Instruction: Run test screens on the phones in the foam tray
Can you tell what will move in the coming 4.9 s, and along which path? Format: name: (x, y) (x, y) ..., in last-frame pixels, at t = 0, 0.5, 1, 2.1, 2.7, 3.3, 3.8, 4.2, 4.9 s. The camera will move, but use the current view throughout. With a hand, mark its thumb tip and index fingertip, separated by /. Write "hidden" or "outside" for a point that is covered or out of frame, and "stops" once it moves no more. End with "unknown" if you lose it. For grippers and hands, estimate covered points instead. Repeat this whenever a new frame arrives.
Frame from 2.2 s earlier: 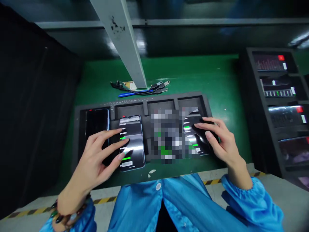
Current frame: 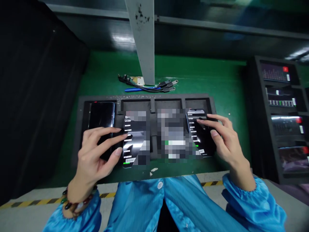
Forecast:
short black USB adapter cable: (154, 87) (154, 87) (159, 89) (254, 182) (204, 161) (210, 159) (215, 162) stops
short black USB adapter cable: (149, 86) (149, 86) (149, 86) (149, 86) (149, 86) (149, 86) (170, 97) (216, 120) (180, 166)
left hand: (118, 147)/(127, 137) (113, 138)/(120, 129) (122, 136)/(123, 119) (194, 117)/(189, 114) (200, 107)/(193, 111) (196, 108)/(191, 109) unknown
right hand: (209, 131)/(198, 121) (190, 132)/(178, 121) (160, 106)/(154, 102) (256, 190)/(247, 181) (209, 165)/(204, 161) (215, 165)/(213, 160) (241, 151)/(236, 147) unknown

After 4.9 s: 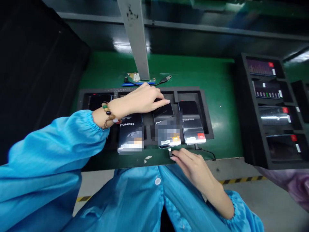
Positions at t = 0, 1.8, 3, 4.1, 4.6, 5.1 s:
short black USB adapter cable: (173, 155) (180, 153) stops
short black USB adapter cable: (151, 84) (129, 197) (134, 159) (144, 160) stops
left hand: (169, 102)/(164, 103) (103, 204)/(124, 207) (132, 106)/(133, 108) (112, 123)/(121, 106) (84, 134)/(78, 109) (143, 144)/(149, 136)
right hand: (173, 158)/(170, 155) outside/(121, 202) (133, 164)/(134, 161) (202, 133)/(198, 122) (196, 130)/(203, 104) (185, 147)/(176, 139)

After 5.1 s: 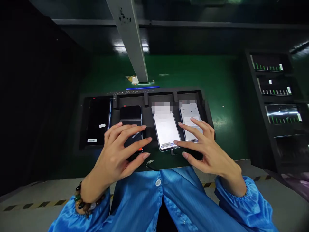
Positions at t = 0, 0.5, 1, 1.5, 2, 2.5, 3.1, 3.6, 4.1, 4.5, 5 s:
black foam tray with phones: (147, 121) (147, 121) (147, 121) (147, 121) (147, 121) (147, 121) (147, 121) (149, 121) (149, 116) (147, 112) (148, 112)
left hand: (143, 150)/(150, 141) (128, 150)/(133, 146) (146, 146)/(152, 134) (116, 145)/(122, 136) (123, 156)/(133, 148) (124, 160)/(134, 152) (131, 144)/(137, 133) (75, 128)/(79, 119) (85, 120)/(86, 112) (89, 117)/(87, 108) (117, 148)/(119, 153)
right hand: (187, 152)/(178, 144) (205, 142)/(199, 134) (193, 137)/(185, 126) (214, 124)/(203, 113) (213, 124)/(204, 113) (213, 123)/(204, 113) (213, 122)/(204, 113) (213, 121)/(204, 113) (210, 113)/(202, 107) (209, 110)/(201, 103) (211, 134)/(209, 135)

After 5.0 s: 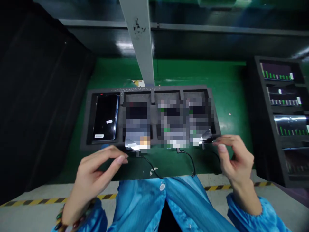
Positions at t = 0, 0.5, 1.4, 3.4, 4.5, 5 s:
black foam tray with phones: (153, 117) (153, 117) (153, 117) (160, 121) (158, 138) (161, 128)
short black USB adapter cable: (213, 152) (204, 154) (179, 158) outside (152, 87) (152, 87)
short black USB adapter cable: (190, 157) (190, 157) (177, 160) outside (148, 85) (148, 85)
short black USB adapter cable: (150, 162) (150, 167) (150, 178) outside (144, 89) (144, 89)
left hand: (122, 156)/(125, 161) (139, 170)/(137, 169) (138, 149)/(142, 158) (85, 135)/(90, 123) (87, 145)/(91, 138) unknown
right hand: (218, 144)/(216, 145) (199, 148)/(202, 156) (172, 152)/(176, 160) outside/(298, 41) (235, 122)/(228, 113) (257, 107)/(231, 112)

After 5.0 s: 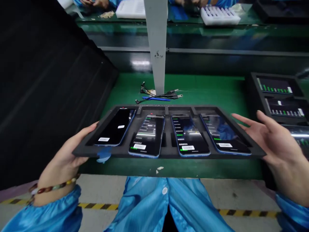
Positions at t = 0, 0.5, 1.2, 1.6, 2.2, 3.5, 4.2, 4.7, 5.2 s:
black foam tray with phones: (167, 131) (160, 132) (161, 128) stops
right hand: (253, 113)/(231, 117) (225, 129)/(218, 118) (185, 144)/(176, 136) (211, 134)/(202, 128) (195, 135)/(187, 127) (209, 126)/(203, 117) (200, 136)/(191, 128) (187, 138)/(177, 132) (187, 135)/(178, 129)

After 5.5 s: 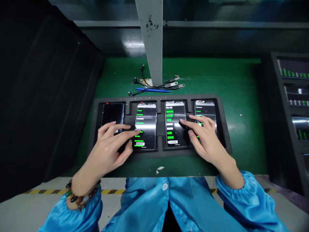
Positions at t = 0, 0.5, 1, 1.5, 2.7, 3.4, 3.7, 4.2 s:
left hand: (129, 141)/(138, 133) (131, 145)/(140, 139) (132, 135)/(139, 124) (130, 133)/(139, 121) (131, 132)/(139, 117) (125, 161)/(139, 146) (124, 161)/(140, 149) (141, 157)/(158, 148)
right hand: (191, 133)/(181, 124) (193, 132)/(181, 124) (201, 136)/(187, 132) (222, 128)/(211, 118) (208, 127)/(198, 117) (213, 151)/(199, 142) (216, 153)/(203, 144) (231, 153)/(219, 143)

